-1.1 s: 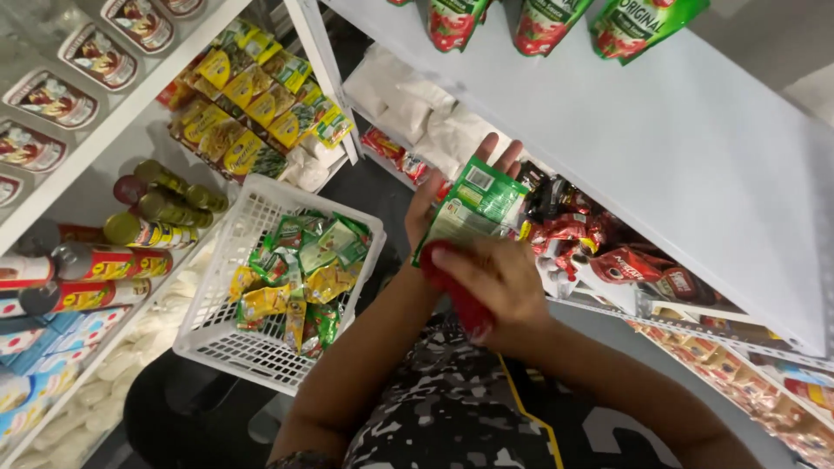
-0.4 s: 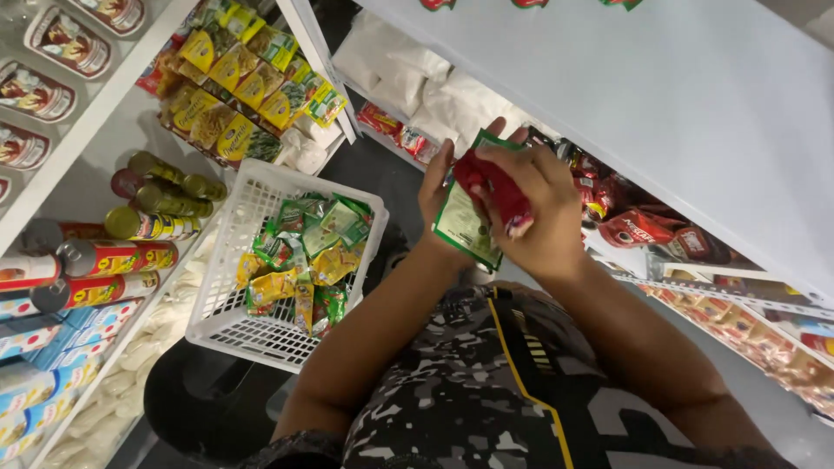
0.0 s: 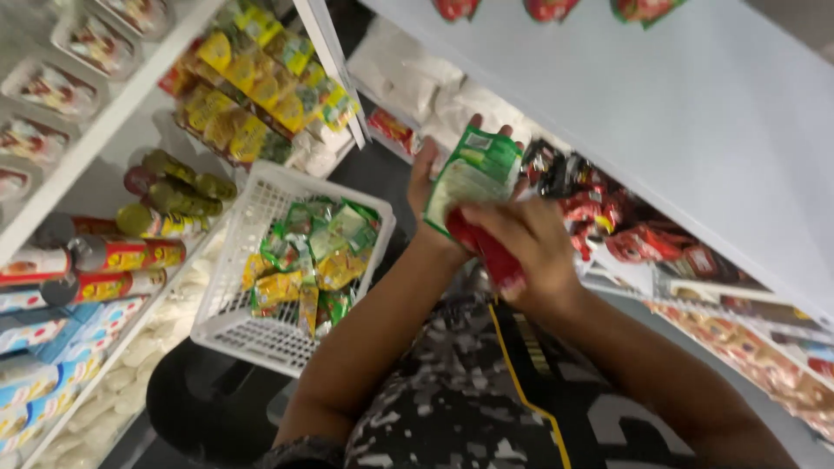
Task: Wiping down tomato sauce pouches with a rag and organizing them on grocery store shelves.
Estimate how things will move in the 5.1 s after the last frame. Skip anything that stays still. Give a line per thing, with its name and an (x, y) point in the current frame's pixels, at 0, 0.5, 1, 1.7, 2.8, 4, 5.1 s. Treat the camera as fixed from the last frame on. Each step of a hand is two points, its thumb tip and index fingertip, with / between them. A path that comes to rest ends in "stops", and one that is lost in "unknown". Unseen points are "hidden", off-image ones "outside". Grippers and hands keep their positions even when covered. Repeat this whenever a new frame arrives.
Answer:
red rag: (485, 248) (508, 252) (487, 257) (522, 245) (582, 211) (662, 70) (356, 250)
green tomato sauce pouch: (472, 179) (535, 156) hidden (619, 125) (575, 132) (572, 17) hidden
left hand: (428, 141)/(478, 115) (443, 144)/(500, 113) (544, 187)/(522, 131) (481, 111)/(546, 102) (513, 126)/(530, 112) (585, 57)/(550, 25) (345, 296)/(328, 288)
right hand: (471, 249)/(466, 213) (497, 258)/(495, 207) (478, 228)/(471, 206) (506, 242)/(504, 209) (566, 226)/(576, 184) (641, 53)/(646, 21) (349, 251)/(345, 235)

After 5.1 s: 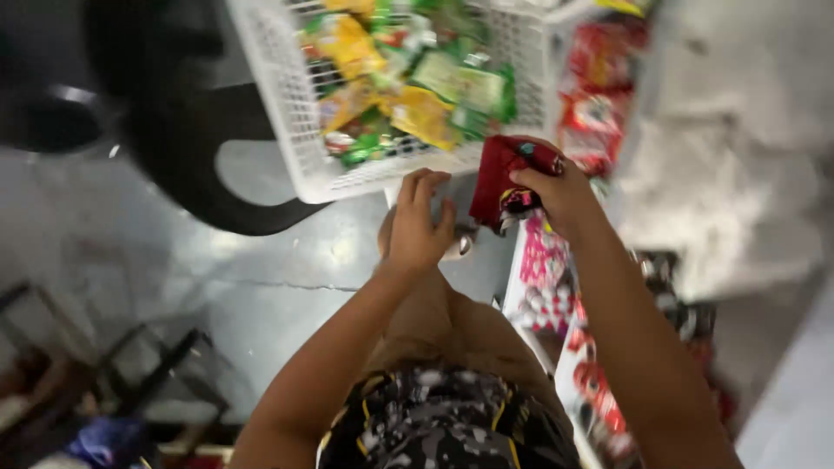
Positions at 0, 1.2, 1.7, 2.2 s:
red rag: (508, 180) (492, 79) (754, 326) outside
green tomato sauce pouch: hidden (457, 54) (675, 297) outside
left hand: (449, 205)/(449, 177) (451, 95)/(440, 89) (770, 271)/(719, 212) outside
right hand: (507, 175)/(519, 151) (487, 77)/(501, 64) (720, 313)/(812, 307) outside

